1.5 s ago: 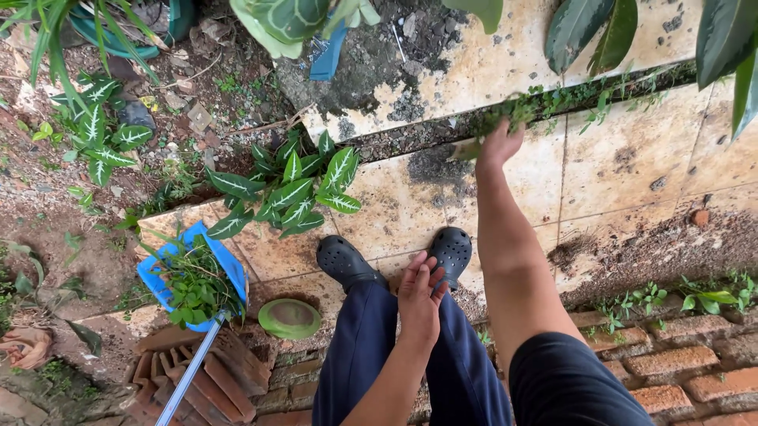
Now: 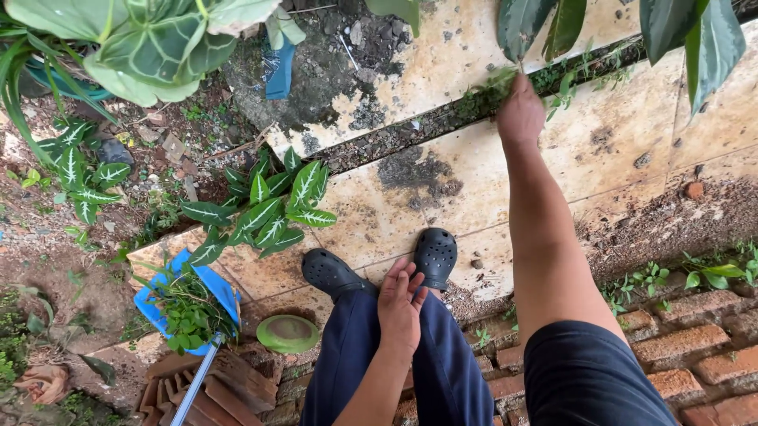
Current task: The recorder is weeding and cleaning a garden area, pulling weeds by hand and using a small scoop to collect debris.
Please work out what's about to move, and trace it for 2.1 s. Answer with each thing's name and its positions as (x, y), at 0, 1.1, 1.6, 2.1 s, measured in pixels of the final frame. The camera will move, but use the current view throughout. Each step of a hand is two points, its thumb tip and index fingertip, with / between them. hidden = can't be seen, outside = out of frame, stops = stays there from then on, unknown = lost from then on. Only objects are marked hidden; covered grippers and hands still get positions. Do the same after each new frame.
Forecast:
bunch of small green weeds: (499, 83) (464, 139) (516, 80) (582, 269)
left hand: (403, 274)/(403, 260) (408, 273)/(407, 259) (397, 268)/(396, 254) (252, 390)/(249, 373)
right hand: (513, 89)/(519, 80) (478, 135)/(482, 134) (514, 87)/(521, 90) (571, 275)/(570, 262)

